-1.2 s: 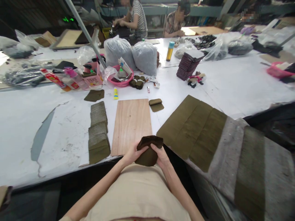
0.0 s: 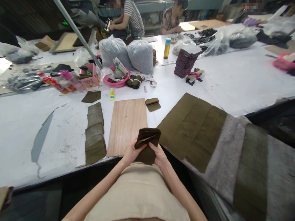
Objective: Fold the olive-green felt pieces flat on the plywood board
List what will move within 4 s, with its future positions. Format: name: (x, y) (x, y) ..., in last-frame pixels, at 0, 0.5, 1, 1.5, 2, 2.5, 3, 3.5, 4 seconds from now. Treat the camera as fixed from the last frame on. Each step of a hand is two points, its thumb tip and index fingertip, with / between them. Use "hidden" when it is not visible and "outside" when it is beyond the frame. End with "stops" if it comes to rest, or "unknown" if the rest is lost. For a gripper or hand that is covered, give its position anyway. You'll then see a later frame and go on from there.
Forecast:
stack of olive-green felt pieces: (147, 146) (137, 144) (124, 139) (116, 132) (116, 129) (119, 124) (117, 112) stops
left hand: (146, 144)/(144, 140) (137, 142)/(137, 139) (121, 134)/(124, 130) (116, 127)/(119, 126) (116, 124)/(119, 123) (116, 121)/(118, 122) (114, 111)/(112, 109) (113, 115)/(111, 112) (106, 114)/(108, 111)
right hand: (150, 142)/(148, 140) (142, 140)/(142, 137) (127, 136)/(129, 133) (120, 128)/(120, 125) (120, 122)/(122, 122) (121, 120)/(126, 119) (119, 109)/(123, 107) (117, 116)/(116, 109) (114, 123)/(110, 116)

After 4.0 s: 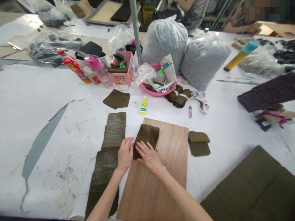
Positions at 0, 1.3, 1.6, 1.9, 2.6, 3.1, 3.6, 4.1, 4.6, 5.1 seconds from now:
stack of olive-green felt pieces: (146, 141) (146, 143) (145, 145) (145, 146) (145, 146) (145, 146) (145, 145) (147, 148) (151, 156) (153, 163)
left hand: (131, 143)/(134, 137) (140, 137)/(138, 133) (140, 138)/(138, 134) (140, 138)/(137, 136) (140, 138)/(138, 137) (141, 138)/(138, 137) (141, 138)/(137, 138) (144, 140)/(144, 136) (148, 146)/(149, 142) (152, 157)/(151, 148)
right hand: (138, 160)/(135, 147) (144, 172)/(139, 162) (147, 158)/(145, 148) (155, 146)/(157, 139) (153, 144)/(155, 137) (153, 143)/(154, 140) unknown

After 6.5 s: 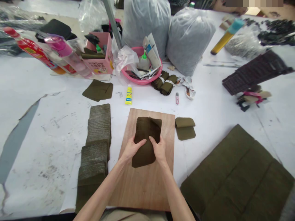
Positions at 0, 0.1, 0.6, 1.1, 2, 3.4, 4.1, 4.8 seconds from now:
left hand: (146, 140)/(145, 135) (146, 136)/(145, 130) (144, 144)/(143, 137) (142, 154)/(146, 150) (144, 152)/(148, 146) (143, 151)/(147, 144) (143, 152)/(146, 141) (138, 132)/(141, 126)
right hand: (151, 137)/(153, 133) (152, 132)/(155, 128) (152, 145)/(151, 139) (151, 154)/(148, 149) (157, 146)/(156, 143) (155, 143)/(157, 147) (148, 146)/(148, 136) (142, 158)/(141, 145)

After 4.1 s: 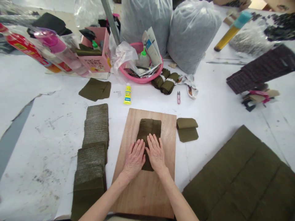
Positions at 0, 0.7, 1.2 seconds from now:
left hand: (143, 154)/(146, 143) (137, 134)/(141, 127) (135, 134)/(139, 127)
right hand: (148, 148)/(148, 138) (141, 161)/(140, 148) (140, 158)/(139, 143)

